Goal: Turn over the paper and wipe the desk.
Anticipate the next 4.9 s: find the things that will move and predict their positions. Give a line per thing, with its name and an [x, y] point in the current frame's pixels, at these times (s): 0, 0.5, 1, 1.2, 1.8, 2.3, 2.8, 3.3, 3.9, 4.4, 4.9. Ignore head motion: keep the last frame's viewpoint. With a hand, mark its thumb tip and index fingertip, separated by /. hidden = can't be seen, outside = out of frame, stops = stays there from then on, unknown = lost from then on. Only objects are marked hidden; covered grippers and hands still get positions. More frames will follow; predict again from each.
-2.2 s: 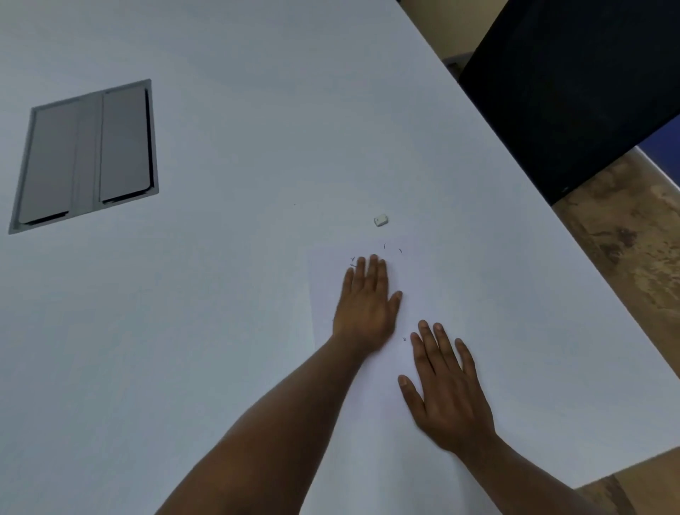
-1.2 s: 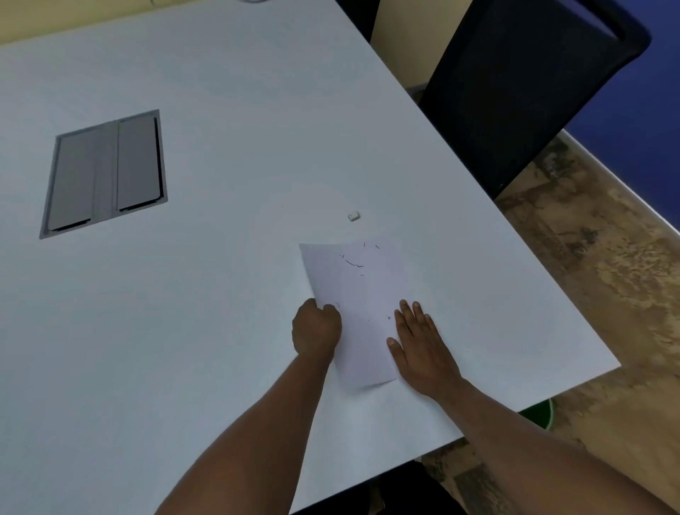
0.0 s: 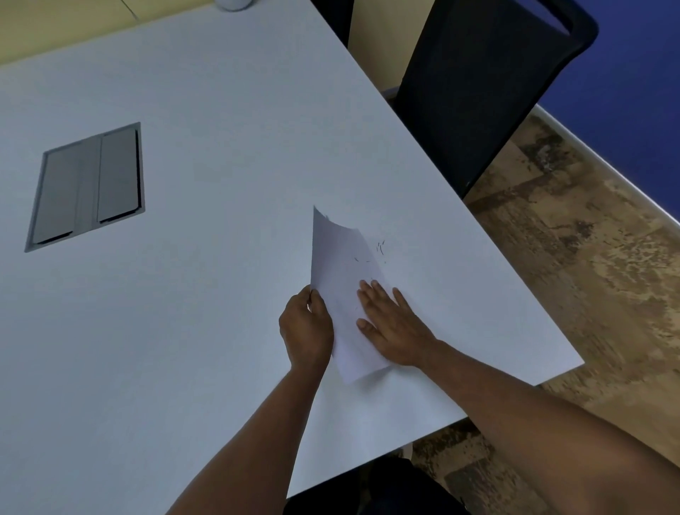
white sheet of paper: [350, 298] [348, 291] [338, 292] [324, 295] [303, 321] stops
dark eraser debris: [374, 253] [377, 253] [377, 254] [377, 254] [377, 254] [377, 254] [391, 257] [406, 261] [405, 267] [437, 270] [438, 265]
left hand: [307, 293]/[312, 287] [306, 287]/[312, 282] [290, 292]/[294, 285] [277, 296]/[279, 289] [256, 320]/[251, 317] [348, 294]/[327, 277] [404, 262]/[375, 244] [413, 300]/[378, 283] [392, 252]/[373, 235] [439, 283]/[426, 257] [458, 296]/[449, 272]
right hand: [362, 318]/[363, 288] [366, 318]/[370, 289] [376, 307]/[383, 281] [370, 313]/[376, 284] [433, 314]/[450, 290] [444, 322]/[463, 297] [444, 323]/[464, 296] [446, 324]/[464, 295] [449, 321]/[463, 294] stops

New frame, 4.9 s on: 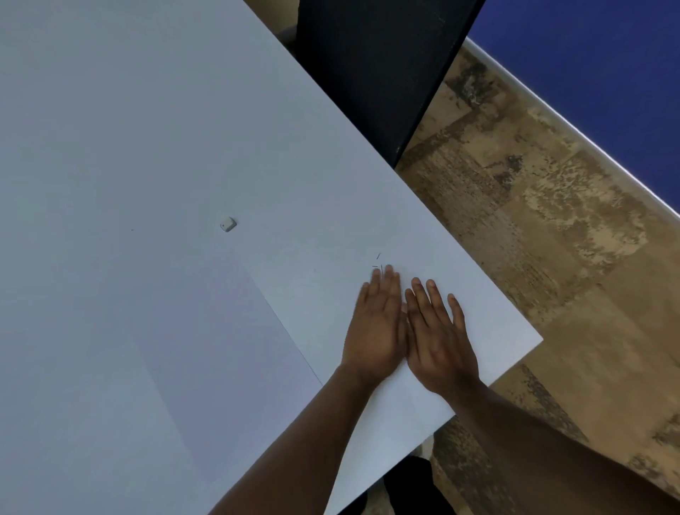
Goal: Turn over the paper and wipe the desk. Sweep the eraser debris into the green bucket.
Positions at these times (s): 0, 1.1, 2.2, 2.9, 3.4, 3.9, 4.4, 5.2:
green plastic bucket: [465, 377] [465, 377] [465, 377] [469, 360] [481, 361] [582, 370] outside [607, 234]
left hand: [406, 306]/[392, 271] [466, 310]/[449, 297] [515, 379]/[485, 359] [442, 378]/[432, 370] [452, 381]/[444, 374] [529, 392]/[518, 380] [641, 387]/[619, 366] [486, 300]/[439, 280]
right hand: [405, 325]/[413, 292] [471, 296]/[474, 295] [573, 351]/[570, 326] [491, 359]/[498, 347] [516, 365]/[514, 366] [628, 376]/[619, 366] outside [653, 244]/[652, 228]

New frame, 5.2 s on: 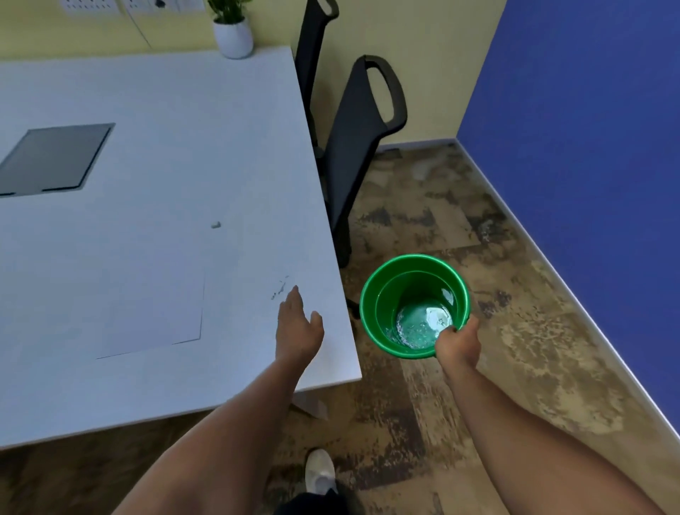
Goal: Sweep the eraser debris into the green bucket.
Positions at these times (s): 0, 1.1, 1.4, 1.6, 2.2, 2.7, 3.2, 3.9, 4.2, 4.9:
dark eraser debris: [279, 289] [296, 274] [301, 278] [299, 276] [286, 278] [301, 275] [318, 272] hidden hidden hidden
green plastic bucket: [414, 306] [370, 288] [370, 289] [369, 291] [368, 291] [368, 288] [369, 288] [374, 289] [375, 290] [405, 282]
left hand: [312, 310]/[291, 287] [368, 301]/[355, 282] [314, 292]/[285, 284] [341, 295]/[316, 285] [292, 287]/[266, 283] [343, 295]/[321, 276] [366, 298]/[345, 278] [337, 286]/[310, 275] [347, 287]/[323, 275] [380, 298]/[370, 280]
right hand: [454, 332]/[463, 323] [398, 298]/[399, 287] [400, 298]/[400, 288] [397, 300]/[397, 289] [396, 298]/[397, 288] [396, 294]/[397, 285] [396, 295]/[397, 285] [405, 295]/[405, 286] [405, 295]/[405, 285] [441, 300]/[442, 292]

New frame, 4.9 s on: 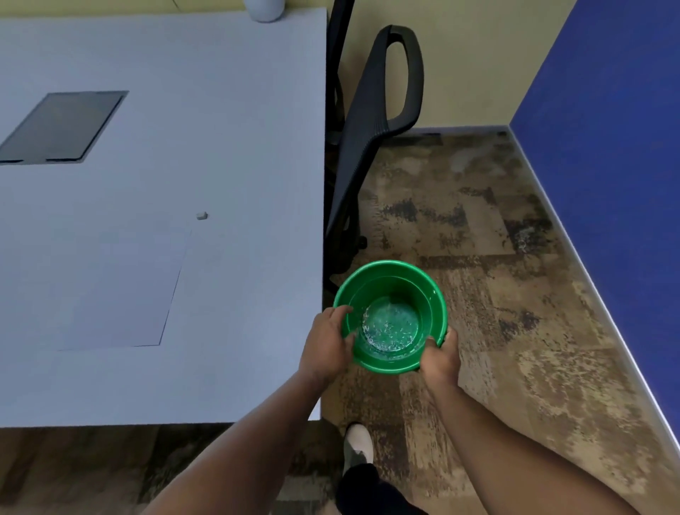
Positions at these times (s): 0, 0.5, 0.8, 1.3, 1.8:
green plastic bucket: [390, 316] [393, 407] [379, 479] [362, 477] [349, 459]
left hand: [356, 332]/[350, 307] [331, 422]/[324, 397] [314, 493]/[318, 485] [316, 494]/[318, 492] [318, 479]/[316, 476]
right hand: [433, 341]/[437, 330] [438, 443]/[445, 424] outside/[435, 502] [406, 492]/[405, 481] [384, 467]/[384, 455]

